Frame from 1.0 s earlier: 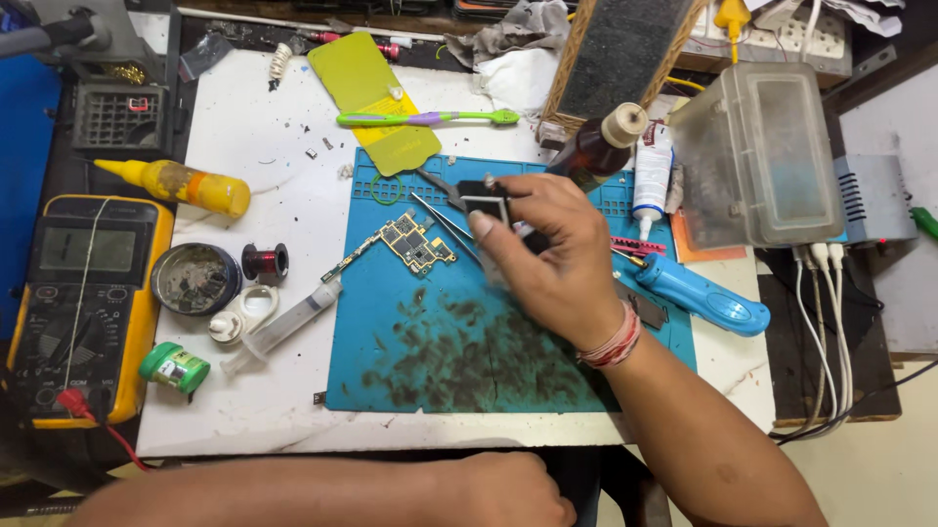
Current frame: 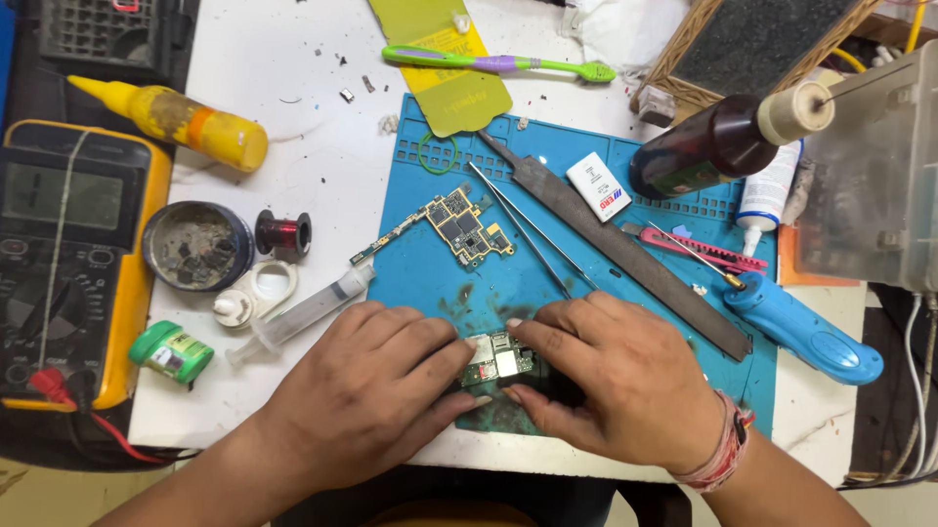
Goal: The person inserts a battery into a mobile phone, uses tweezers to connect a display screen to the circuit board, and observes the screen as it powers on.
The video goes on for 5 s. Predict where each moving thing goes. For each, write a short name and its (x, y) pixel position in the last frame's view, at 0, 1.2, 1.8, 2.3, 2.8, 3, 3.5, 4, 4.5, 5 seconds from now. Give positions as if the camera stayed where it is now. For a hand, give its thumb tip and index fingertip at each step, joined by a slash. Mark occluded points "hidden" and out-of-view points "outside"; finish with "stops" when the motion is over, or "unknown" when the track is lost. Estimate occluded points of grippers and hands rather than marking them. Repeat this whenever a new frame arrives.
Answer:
small phone circuit board with display: (495, 360) (482, 349) (480, 349) (477, 347) (477, 346) (476, 346) (473, 344) (493, 348) (492, 361) (487, 354)
pink utility knife: (701, 250) (701, 250) (701, 250) (701, 250) (701, 250) (701, 250) (701, 250) (643, 228) hidden hidden
left hand: (468, 402)/(465, 350) (439, 406)/(452, 368) (436, 409)/(449, 371) (447, 411)/(466, 365) (449, 414)/(475, 362) (450, 412)/(463, 369) (450, 410)/(455, 365) (471, 399)/(468, 331) (490, 431)/(471, 343) (488, 445)/(482, 349)
right hand: (515, 392)/(513, 328) (517, 387)/(498, 362) (523, 381)/(492, 360) (523, 384)/(496, 359) (529, 382)/(498, 356) (534, 383)/(495, 353) (536, 381)/(498, 348) (660, 265)/(654, 247) (668, 251)/(663, 220) (637, 257)/(635, 244)

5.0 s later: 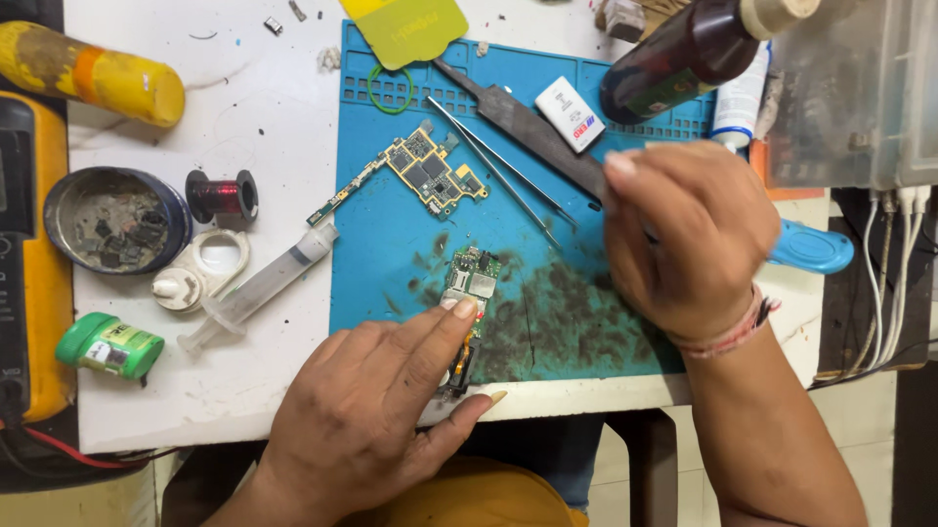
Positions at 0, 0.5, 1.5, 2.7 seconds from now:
right hand: (617, 178)/(616, 160) (519, 337)/(501, 306) (511, 344)/(494, 302) (509, 345)/(495, 302)

